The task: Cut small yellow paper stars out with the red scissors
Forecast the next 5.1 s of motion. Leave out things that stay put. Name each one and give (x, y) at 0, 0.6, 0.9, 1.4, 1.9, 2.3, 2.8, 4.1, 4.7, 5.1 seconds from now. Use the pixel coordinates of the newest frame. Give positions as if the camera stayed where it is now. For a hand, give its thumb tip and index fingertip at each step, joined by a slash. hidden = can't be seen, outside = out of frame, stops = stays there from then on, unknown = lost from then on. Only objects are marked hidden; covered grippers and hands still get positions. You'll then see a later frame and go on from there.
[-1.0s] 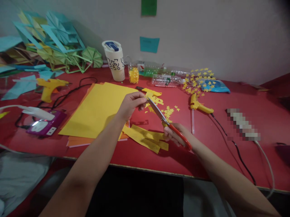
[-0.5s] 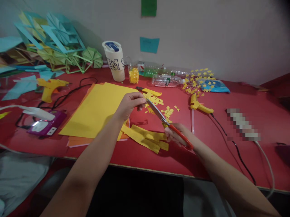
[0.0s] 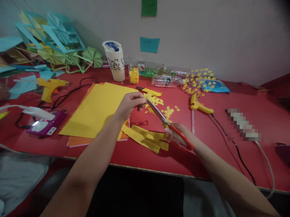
red-handled scissors: (167, 123) (167, 123) (167, 122) (166, 123) (166, 123) (166, 123) (166, 123) (178, 110) (177, 110) (166, 119)
yellow paper strip with star cutouts: (147, 104) (147, 106) (147, 102) (149, 102) (150, 102) (149, 106) (147, 108) (146, 130) (147, 129) (151, 122)
left hand: (146, 101)/(144, 104) (145, 99)/(143, 101) (147, 100)/(145, 102) (149, 101)/(146, 103) (149, 101)/(146, 103) (150, 101)/(146, 104) (150, 101)/(147, 103) (165, 119)/(162, 121) (163, 114)/(162, 117) (156, 106)/(155, 109)
right hand: (159, 130)/(169, 136) (160, 130)/(169, 136) (160, 130)/(167, 136) (160, 129)/(166, 135) (158, 129)/(166, 135) (160, 126)/(166, 136) (160, 127)/(166, 135) (168, 119)/(171, 121) (171, 116)/(174, 118) (156, 127)/(161, 129)

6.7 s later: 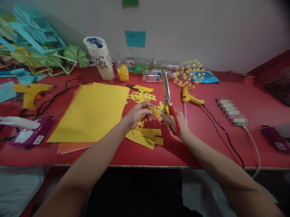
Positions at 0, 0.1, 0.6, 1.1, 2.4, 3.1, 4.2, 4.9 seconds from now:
red-handled scissors: (169, 105) (170, 105) (162, 114) (161, 116) stops
yellow paper strip with star cutouts: (151, 111) (152, 111) (132, 95) (134, 96) (135, 97) (135, 97) (135, 97) (140, 97)
left hand: (153, 112)/(153, 109) (154, 113)/(151, 111) (133, 93)/(132, 96) (139, 96)/(139, 98) (141, 98)/(140, 98) (141, 97)/(140, 99) (139, 96)/(139, 99) (141, 98)/(135, 104)
right hand: (158, 114)/(162, 114) (158, 113)/(163, 114) (155, 122)/(163, 125) (153, 122)/(164, 127) (153, 122)/(161, 128) (153, 122)/(161, 128) (153, 123)/(162, 127) (153, 121)/(160, 128)

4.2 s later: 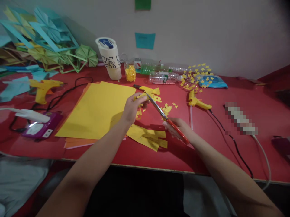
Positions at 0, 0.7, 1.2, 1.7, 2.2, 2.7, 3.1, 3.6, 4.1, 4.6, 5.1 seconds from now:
left hand: (146, 97)/(147, 99) (148, 99)/(142, 105) (148, 98)/(142, 105) (148, 99)/(142, 104) (147, 98)/(142, 103) (144, 94)/(142, 96) (144, 95)/(141, 97) (142, 94)/(140, 95) (148, 94)/(151, 103) (143, 94)/(144, 100) (143, 96)/(143, 101)

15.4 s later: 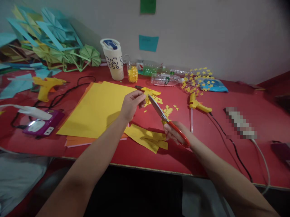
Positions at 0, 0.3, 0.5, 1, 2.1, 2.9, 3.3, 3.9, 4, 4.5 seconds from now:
left hand: (145, 96)/(144, 100) (147, 96)/(147, 102) (147, 97)/(147, 101) (146, 96)/(145, 101) (146, 97)/(145, 102) (145, 98)/(144, 102) (144, 98)/(144, 103) (147, 100)/(145, 105) stops

